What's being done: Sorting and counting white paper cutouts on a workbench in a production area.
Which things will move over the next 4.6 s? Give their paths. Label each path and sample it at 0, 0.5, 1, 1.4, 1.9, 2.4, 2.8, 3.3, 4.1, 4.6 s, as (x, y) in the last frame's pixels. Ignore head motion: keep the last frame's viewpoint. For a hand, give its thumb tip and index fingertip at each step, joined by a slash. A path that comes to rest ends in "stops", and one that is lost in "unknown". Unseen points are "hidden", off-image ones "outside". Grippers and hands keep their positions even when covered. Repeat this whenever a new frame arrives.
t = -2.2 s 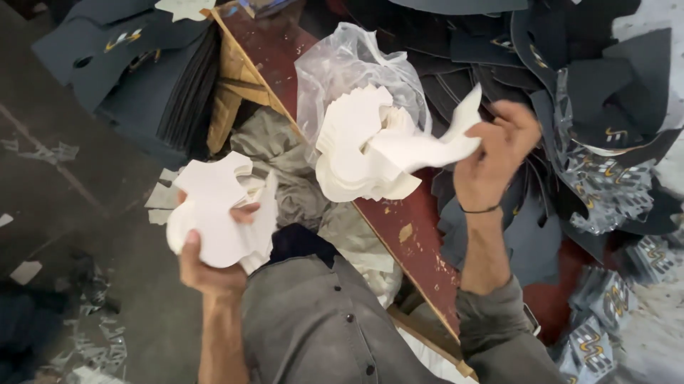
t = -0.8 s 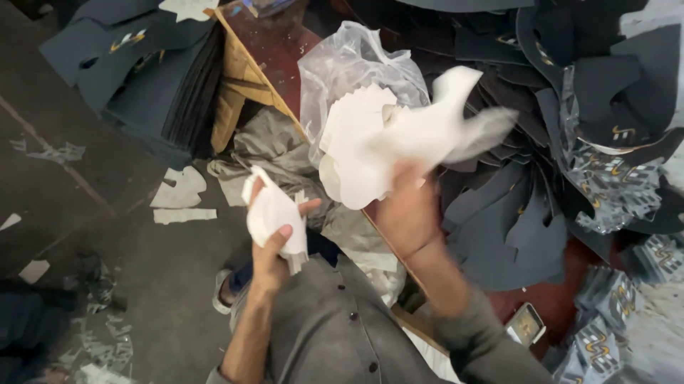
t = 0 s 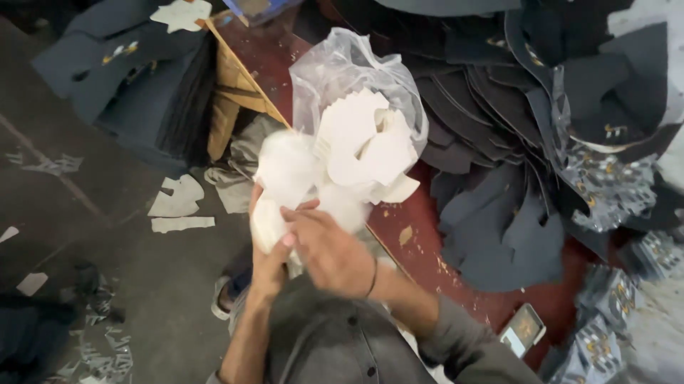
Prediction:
stack of white paper cutouts: (271, 222) (238, 222) (274, 216) (222, 231) (271, 221) (249, 220) (262, 218) (277, 221) (269, 222) (246, 226)
white paper cutout: hidden (357, 152) (350, 194) (230, 211) hidden hidden hidden hidden hidden hidden
white paper cutout: hidden hidden hidden hidden hidden (432, 134) (283, 207) hidden hidden hidden
left hand: (283, 235)/(254, 186) (236, 235)/(213, 183) (287, 234)/(257, 184) (223, 244)/(195, 191) (263, 246)/(255, 195) (242, 240)/(222, 186) (252, 236)/(228, 192) (285, 235)/(253, 183) (280, 246)/(257, 188) (245, 235)/(218, 191)
right hand: (314, 235)/(305, 213) (366, 172)/(366, 167) (353, 208)/(356, 183) (389, 199)/(389, 183) (335, 197)/(332, 177) (456, 146)/(451, 136) (344, 178)/(346, 163) (355, 203)/(352, 191) (301, 238)/(298, 228) (373, 167)/(369, 167)

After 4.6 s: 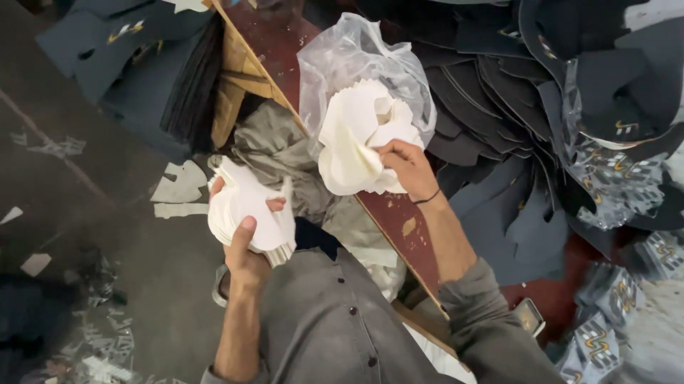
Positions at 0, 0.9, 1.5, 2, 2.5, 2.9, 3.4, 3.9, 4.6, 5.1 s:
stack of white paper cutouts: (250, 211) (282, 207) (249, 222) (271, 209) (272, 204) (252, 213) (270, 203) (251, 205) (265, 202) (247, 206)
left hand: (250, 220)/(223, 175) (290, 221)/(258, 173) (216, 227)/(220, 187) (259, 222)/(251, 179) (283, 216)/(246, 169) (237, 225)/(220, 176) (269, 219)/(247, 167) (239, 224)/(225, 176) (254, 219)/(237, 177) (242, 225)/(219, 175)
right hand: (378, 157)/(374, 157) (349, 191)/(343, 175) (412, 120)/(408, 98) (314, 201)/(316, 178) (366, 175)/(371, 158) (351, 172)/(351, 158) (384, 174)/(377, 165) (359, 169)/(357, 155) (332, 180)/(331, 171) (452, 139)/(455, 132)

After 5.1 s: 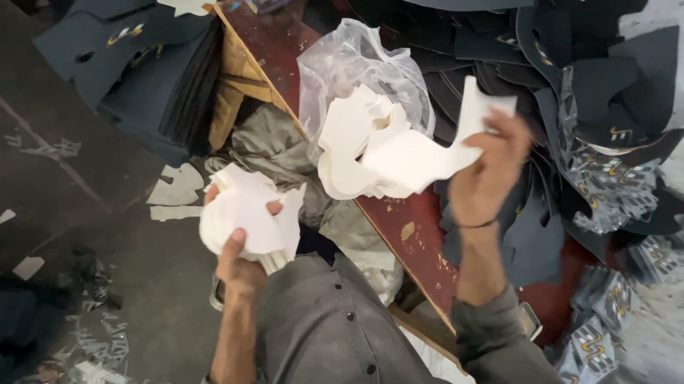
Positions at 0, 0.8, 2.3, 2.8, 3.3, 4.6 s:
stack of white paper cutouts: (249, 217) (254, 219) (264, 221) (276, 215) (255, 223) (255, 222)
left hand: (244, 236)/(220, 186) (246, 241)/(220, 190) (272, 241)/(225, 185) (284, 243)/(242, 186) (252, 247)/(211, 191) (258, 244)/(221, 187)
right hand: (452, 150)/(455, 144) (391, 167)/(387, 157) (388, 154)/(383, 158) (323, 238)/(325, 215) (432, 165)/(427, 153) (422, 140)/(425, 135)

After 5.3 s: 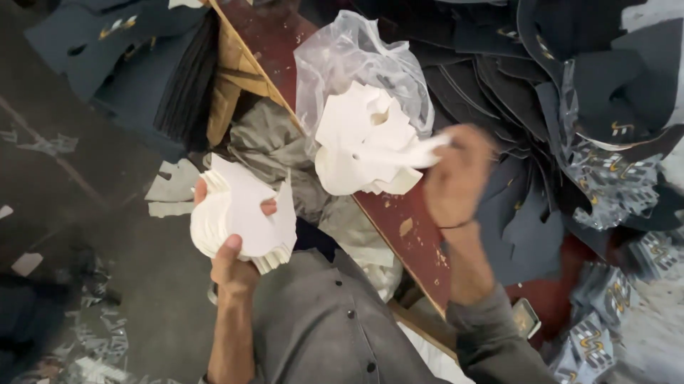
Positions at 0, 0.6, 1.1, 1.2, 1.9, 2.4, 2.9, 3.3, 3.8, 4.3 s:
stack of white paper cutouts: (244, 215) (254, 219) (258, 219) (259, 219) (272, 212) (257, 212) (257, 206) (235, 211) (260, 210) (250, 204)
paper label with handwritten numbers: hidden (406, 188) (406, 188) (406, 188) (406, 188) (418, 181) (419, 194) stops
left hand: (236, 240)/(205, 184) (252, 244)/(219, 186) (262, 245)/(222, 186) (265, 244)/(222, 187) (282, 242)/(242, 186) (254, 235)/(218, 179) (258, 231)/(218, 176) (243, 235)/(195, 182) (266, 236)/(233, 179) (254, 233)/(207, 177)
right hand: (428, 166)/(425, 155) (350, 184)/(349, 167) (373, 164)/(367, 163) (368, 168)/(364, 166) (319, 230)/(313, 211) (433, 195)/(437, 179) (370, 200)/(378, 179) (465, 133)/(457, 125) (321, 190)/(319, 171) (393, 143)/(391, 143)

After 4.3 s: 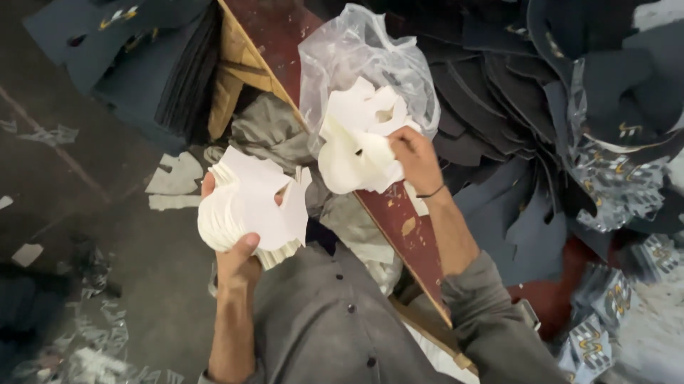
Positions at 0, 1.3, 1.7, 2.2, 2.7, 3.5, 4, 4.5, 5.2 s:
stack of white paper cutouts: (253, 206) (259, 212) (242, 218) (263, 219) (258, 215) (240, 216) (260, 216) (260, 218) (253, 213)
left hand: (257, 236)/(210, 178) (277, 242)/(232, 182) (247, 244)/(201, 190) (283, 246)/(240, 186) (270, 243)/(221, 180) (216, 251)/(206, 181) (251, 246)/(222, 185) (268, 247)/(220, 188) (255, 244)/(212, 181)
right hand: (398, 144)/(396, 145) (300, 240)/(291, 224) (368, 180)/(364, 164) (301, 233)/(294, 210) (433, 138)/(429, 136) (425, 153)/(407, 144) (329, 184)/(328, 166) (379, 179)/(379, 166) (388, 179)/(383, 161)

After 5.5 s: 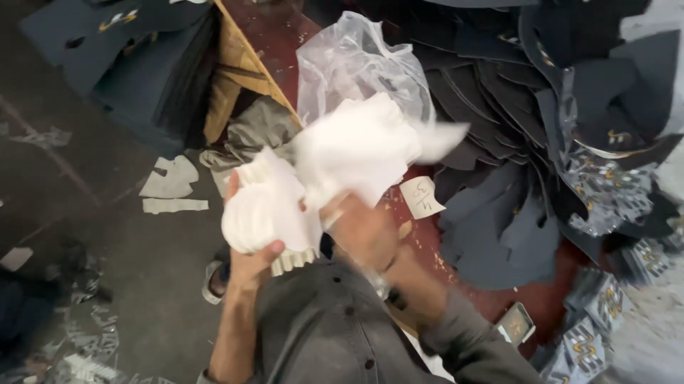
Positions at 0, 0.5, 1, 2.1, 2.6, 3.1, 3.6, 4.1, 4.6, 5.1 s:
stack of white paper cutouts: (267, 211) (256, 210) (255, 216) (259, 216) (255, 208) (273, 214) (349, 276) (460, 248) (495, 199) (297, 51)
left hand: (285, 244)/(234, 179) (247, 246)/(219, 182) (251, 244)/(215, 182) (257, 246)/(233, 183) (267, 240)/(221, 178) (295, 253)/(257, 173) (308, 326)/(367, 216) (406, 225)/(418, 158) (437, 195)/(444, 148) (284, 15)/(262, 24)
right hand: (344, 220)/(342, 209) (340, 191)/(343, 169) (380, 165)/(375, 164) (315, 225)/(307, 207) (436, 155)/(458, 139) (310, 230)/(298, 193) (389, 270)/(370, 227) (513, 234)/(516, 201) (458, 178)/(459, 155) (335, 60)/(332, 67)

